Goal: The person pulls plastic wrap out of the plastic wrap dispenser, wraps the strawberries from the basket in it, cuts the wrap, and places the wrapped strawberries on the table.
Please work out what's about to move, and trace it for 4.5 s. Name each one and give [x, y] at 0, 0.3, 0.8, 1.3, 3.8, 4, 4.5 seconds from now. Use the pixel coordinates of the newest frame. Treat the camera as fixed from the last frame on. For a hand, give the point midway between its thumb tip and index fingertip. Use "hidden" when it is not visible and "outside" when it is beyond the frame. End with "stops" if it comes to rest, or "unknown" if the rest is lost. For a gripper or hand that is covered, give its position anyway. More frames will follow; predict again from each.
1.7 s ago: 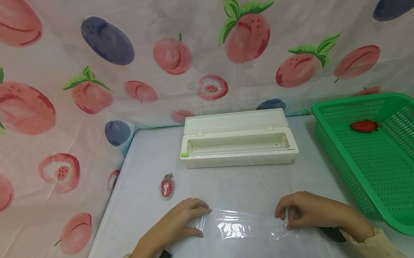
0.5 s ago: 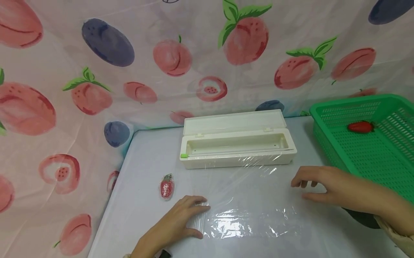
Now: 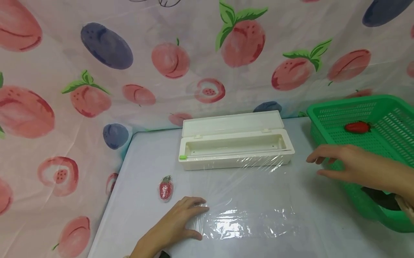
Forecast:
right hand: [312, 171] [322, 159] [334, 138] [343, 128] [360, 131] [355, 127] [349, 125]

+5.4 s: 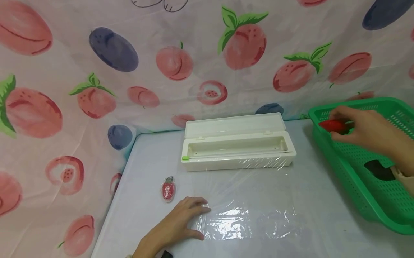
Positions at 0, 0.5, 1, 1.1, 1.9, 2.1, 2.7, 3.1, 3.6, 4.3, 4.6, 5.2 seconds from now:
red strawberry with green leaves: [334, 126] [311, 140] [290, 156] [285, 160] [256, 186] [249, 194] [239, 210] [237, 215] stops
right hand: [329, 128] [309, 143] [288, 159] [283, 163] [256, 189] [249, 198] [237, 213] [235, 217] [235, 216] [244, 207] [258, 203] [276, 219]

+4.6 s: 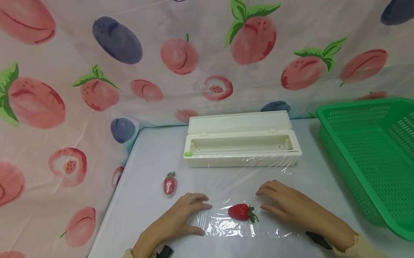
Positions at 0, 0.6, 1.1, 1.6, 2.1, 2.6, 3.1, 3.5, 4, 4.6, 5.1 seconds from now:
red strawberry with green leaves: [240, 212] [240, 212] [240, 212] [240, 212] [240, 212] [240, 212] [240, 212] [240, 212] [240, 206] [239, 201] [239, 197]
clear plastic wrap sheet: [246, 201] [246, 201] [246, 201] [246, 201] [244, 201] [243, 200] [242, 198] [241, 197] [241, 195] [241, 192] [241, 189]
left hand: [210, 219] [210, 222] [204, 231] [200, 233] [198, 232] [196, 229] [198, 220] [198, 212] [198, 205] [197, 196] [197, 192]
right hand: [260, 202] [278, 218] [281, 229] [290, 234] [292, 232] [291, 227] [284, 213] [286, 213] [287, 205] [284, 191] [281, 188]

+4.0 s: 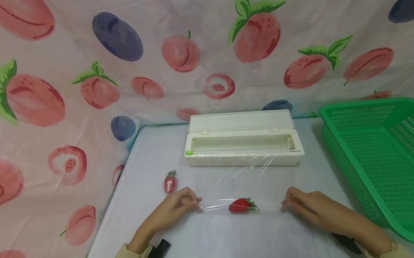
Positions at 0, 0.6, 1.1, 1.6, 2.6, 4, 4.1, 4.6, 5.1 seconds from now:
red strawberry with green leaves: [241, 206] [240, 201] [240, 196] [240, 197] [239, 195] [238, 193] [238, 193] [238, 189] [237, 183]
clear plastic wrap sheet: [242, 195] [242, 191] [242, 189] [241, 189] [240, 187] [241, 186] [241, 186] [241, 184] [241, 181]
left hand: [198, 204] [198, 195] [198, 191] [199, 192] [197, 193] [204, 201] [204, 200] [203, 195] [200, 187]
right hand: [289, 205] [286, 191] [283, 188] [282, 193] [283, 195] [283, 205] [283, 203] [285, 194] [285, 185]

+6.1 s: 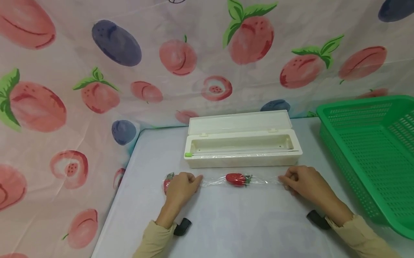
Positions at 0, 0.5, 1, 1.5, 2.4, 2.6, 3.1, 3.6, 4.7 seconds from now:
clear plastic wrap sheet: [241, 178] [242, 176] [241, 178] [241, 177] [241, 178] [240, 177] [239, 177] [239, 177] [252, 173]
left hand: [201, 182] [202, 180] [201, 182] [202, 182] [201, 183] [201, 182] [199, 181] [194, 176] [196, 152]
right hand: [283, 182] [286, 177] [286, 176] [287, 177] [286, 184] [284, 183] [286, 181] [289, 175] [231, 161]

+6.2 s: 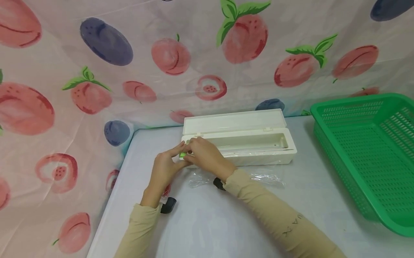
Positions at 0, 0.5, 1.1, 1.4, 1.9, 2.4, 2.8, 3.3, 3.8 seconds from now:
green slide cutter: [183, 155] [182, 155] [187, 154] [188, 154] [192, 154] [201, 153] [224, 152] [236, 152] [259, 150]
right hand: [185, 156] [184, 155] [191, 155] [196, 153] [200, 153] [208, 155] [227, 154] [240, 153] [261, 151]

